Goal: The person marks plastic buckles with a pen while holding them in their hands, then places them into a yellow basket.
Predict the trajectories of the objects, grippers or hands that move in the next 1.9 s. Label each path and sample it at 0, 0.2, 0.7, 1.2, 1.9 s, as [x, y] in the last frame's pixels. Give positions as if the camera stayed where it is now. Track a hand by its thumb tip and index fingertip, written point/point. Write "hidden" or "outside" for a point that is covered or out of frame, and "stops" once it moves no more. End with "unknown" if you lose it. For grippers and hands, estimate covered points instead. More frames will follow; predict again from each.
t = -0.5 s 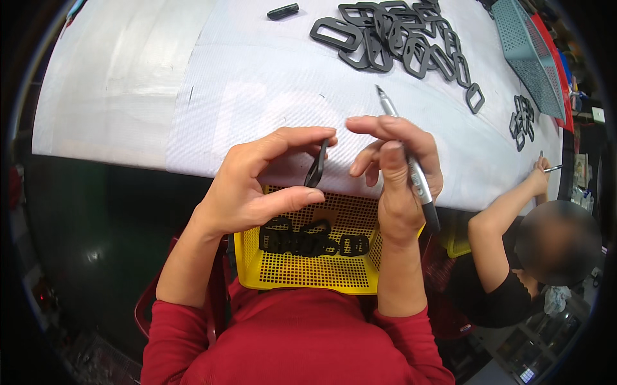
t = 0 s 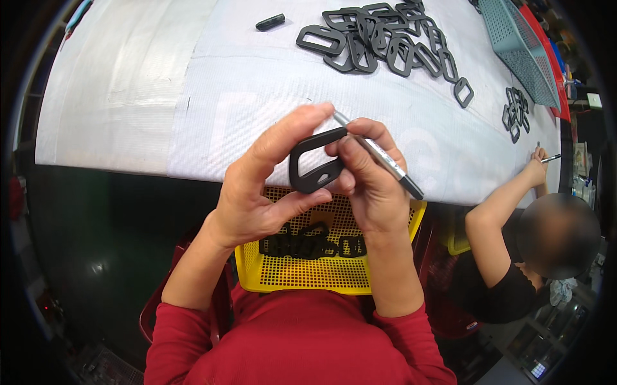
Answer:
black plastic buckle: [318, 161] [302, 163] [299, 166] [300, 167] [307, 207]
silver and black marker pen: [379, 154] [382, 157] [372, 163] [371, 163] [404, 149]
left hand: [325, 193]/[311, 110] [321, 191]/[310, 122] [311, 190]/[301, 137] [313, 192]/[302, 138] [308, 235]/[319, 181]
right hand: [349, 142]/[346, 124] [352, 133]/[346, 120] [337, 141]/[352, 162] [333, 142]/[349, 161] [390, 121]/[381, 110]

